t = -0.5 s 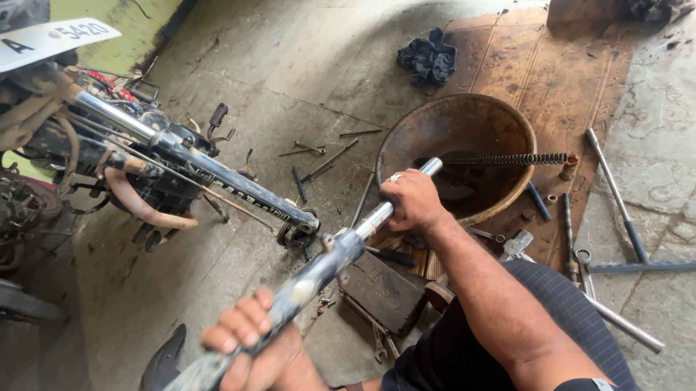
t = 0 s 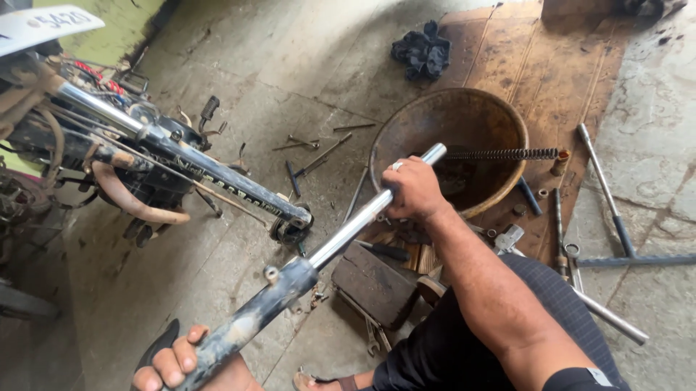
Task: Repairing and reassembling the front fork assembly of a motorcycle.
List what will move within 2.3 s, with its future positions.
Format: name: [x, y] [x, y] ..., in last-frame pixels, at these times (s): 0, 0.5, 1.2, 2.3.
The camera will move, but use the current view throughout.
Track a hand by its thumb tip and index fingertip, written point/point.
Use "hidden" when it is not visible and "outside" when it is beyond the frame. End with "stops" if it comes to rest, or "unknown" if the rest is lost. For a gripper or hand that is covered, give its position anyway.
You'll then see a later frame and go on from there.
fork leg with chrome tube: [304, 272] [309, 283] [305, 289] [263, 300]
left hand: [148, 384]/outside [237, 331]/[249, 319] [280, 305]/[284, 299] [260, 322]/[270, 311]
right hand: [386, 202]/[389, 185] [390, 235]/[388, 225] [356, 262]/[355, 258] [308, 275]/[305, 268]

